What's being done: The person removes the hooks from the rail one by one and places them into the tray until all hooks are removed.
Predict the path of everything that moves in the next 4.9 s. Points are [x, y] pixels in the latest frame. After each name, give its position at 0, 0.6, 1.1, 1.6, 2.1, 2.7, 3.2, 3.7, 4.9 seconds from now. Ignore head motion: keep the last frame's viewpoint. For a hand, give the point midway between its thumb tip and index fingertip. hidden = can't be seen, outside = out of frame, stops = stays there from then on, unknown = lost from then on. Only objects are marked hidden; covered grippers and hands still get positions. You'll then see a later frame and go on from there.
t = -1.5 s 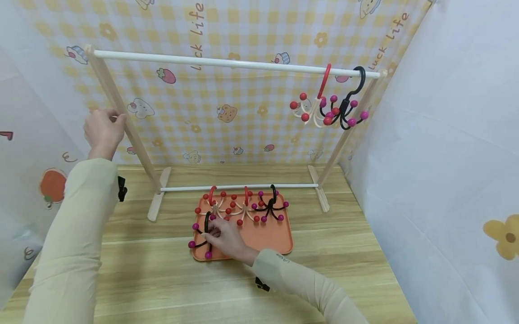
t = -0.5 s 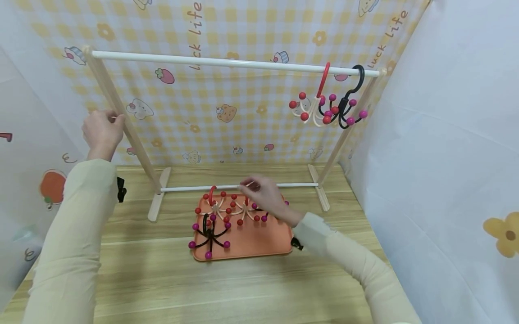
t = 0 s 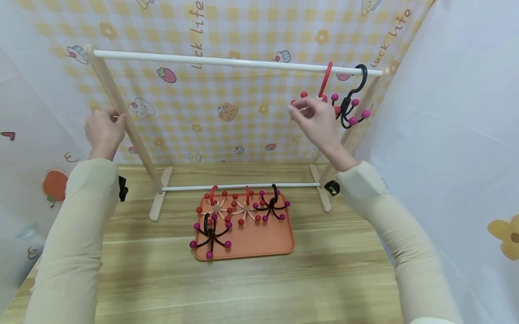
white hook with red handle and red balls: [319, 97] [319, 97] [317, 103] [319, 103] [316, 97] [293, 126] [280, 155] [268, 184] [251, 224]
right hand: [287, 107] [325, 78] [321, 83] [323, 79] [320, 77] [297, 108] [281, 143] [268, 175] [249, 222]

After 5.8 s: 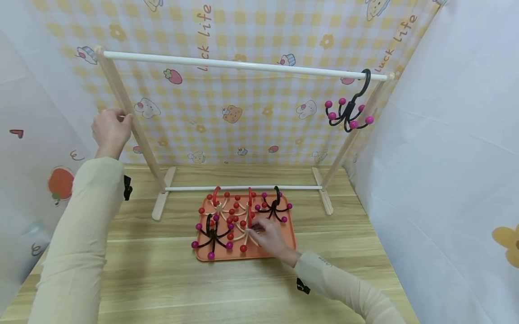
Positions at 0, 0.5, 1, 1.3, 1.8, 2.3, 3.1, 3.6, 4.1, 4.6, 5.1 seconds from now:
black hook with magenta balls: [349, 108] [349, 108] [349, 108] [349, 108] [349, 108] [349, 108] [351, 106] [350, 104] [332, 119] [313, 156] [301, 189]
right hand: [245, 231] [243, 234] [263, 210] [286, 180] [328, 132] [358, 99] [362, 88] [361, 84] [341, 102] [320, 145] [307, 183]

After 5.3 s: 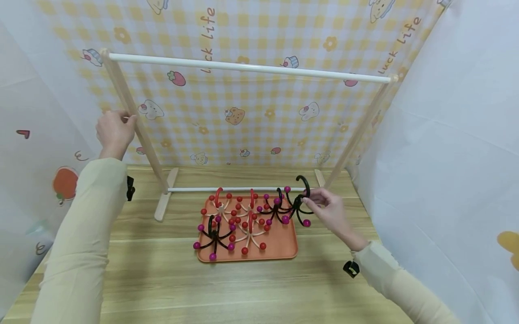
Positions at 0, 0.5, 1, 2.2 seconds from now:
black hook with magenta balls: [298, 202] [286, 224] [281, 230] [282, 232]
right hand: [302, 199] [288, 222] [282, 230] [285, 236]

